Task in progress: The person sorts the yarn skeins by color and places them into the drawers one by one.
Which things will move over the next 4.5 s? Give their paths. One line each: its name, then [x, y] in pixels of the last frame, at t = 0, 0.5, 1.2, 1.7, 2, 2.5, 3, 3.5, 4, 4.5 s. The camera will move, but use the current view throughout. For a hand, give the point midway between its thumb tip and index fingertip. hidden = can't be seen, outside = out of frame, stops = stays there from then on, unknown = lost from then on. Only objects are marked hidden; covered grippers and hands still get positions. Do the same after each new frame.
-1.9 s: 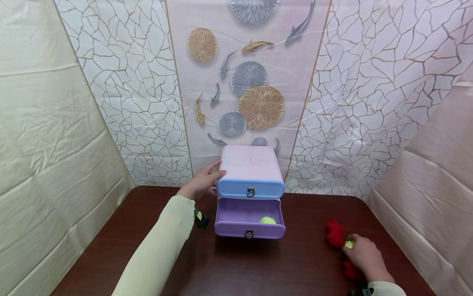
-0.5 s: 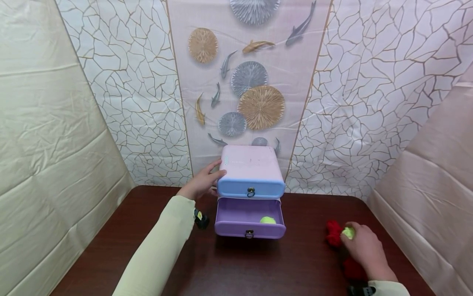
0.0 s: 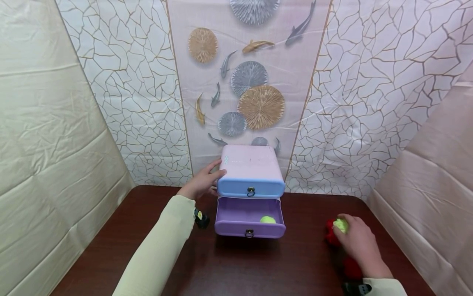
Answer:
lime green yarn skein: [341, 225] [332, 220] [319, 214] [311, 212] [306, 210] [299, 209] [291, 209] [283, 209] [279, 209] [271, 208]
right hand: [340, 221] [330, 216] [317, 208] [309, 205] [304, 205] [297, 203] [288, 203] [280, 204] [277, 205] [276, 207]

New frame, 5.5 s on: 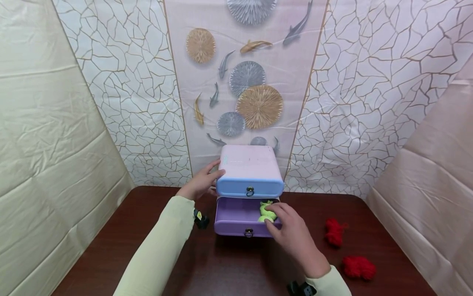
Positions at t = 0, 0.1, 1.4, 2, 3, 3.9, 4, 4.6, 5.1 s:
purple middle drawer: [249, 220] [249, 220] [249, 220] [249, 218] [250, 217] [249, 209] [249, 209] [249, 204] [248, 203]
right hand: [269, 214] [267, 217] [252, 236] [249, 237] [252, 233] [250, 220] [250, 219] [250, 214] [250, 211]

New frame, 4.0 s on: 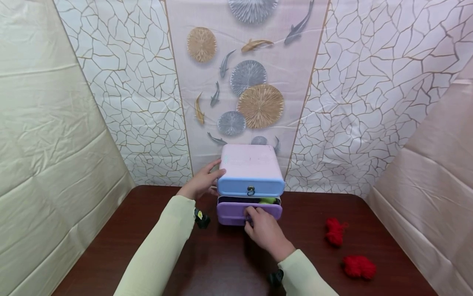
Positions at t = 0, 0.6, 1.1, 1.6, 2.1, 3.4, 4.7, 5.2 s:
right hand: [251, 218] [251, 213] [250, 210] [250, 210] [250, 212] [249, 224] [251, 227] [251, 230]

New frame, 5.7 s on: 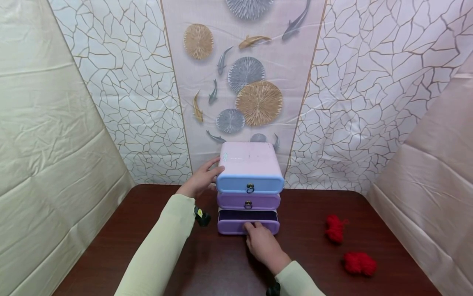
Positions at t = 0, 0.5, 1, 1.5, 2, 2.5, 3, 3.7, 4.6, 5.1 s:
right hand: [251, 232] [251, 236] [251, 240] [251, 243] [250, 243] [257, 243] [279, 238] [305, 230] [339, 235] unknown

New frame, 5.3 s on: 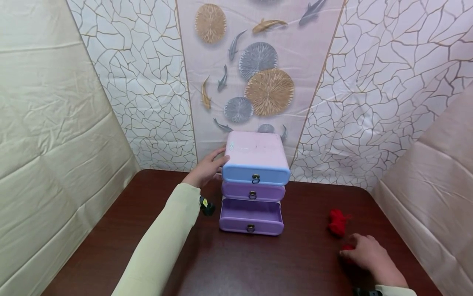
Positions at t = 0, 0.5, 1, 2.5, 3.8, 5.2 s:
red yarn skein: [352, 249] [349, 248] [340, 241] [298, 215] [274, 210] [263, 217]
right hand: [348, 244] [348, 250] [342, 238] [298, 213] [276, 208] [281, 208]

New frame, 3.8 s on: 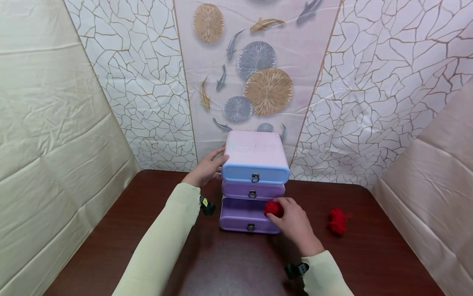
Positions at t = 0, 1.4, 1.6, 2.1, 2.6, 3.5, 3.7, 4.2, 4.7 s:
red yarn skein: [273, 209] [263, 216] stops
red yarn skein: [338, 221] [338, 221] [338, 221] [338, 221] [338, 221] [338, 221] [338, 221] [333, 217] [329, 217]
right hand: [275, 207] [281, 207] [284, 206] [294, 205] [308, 208] [325, 213] [327, 215] [332, 220] [329, 219]

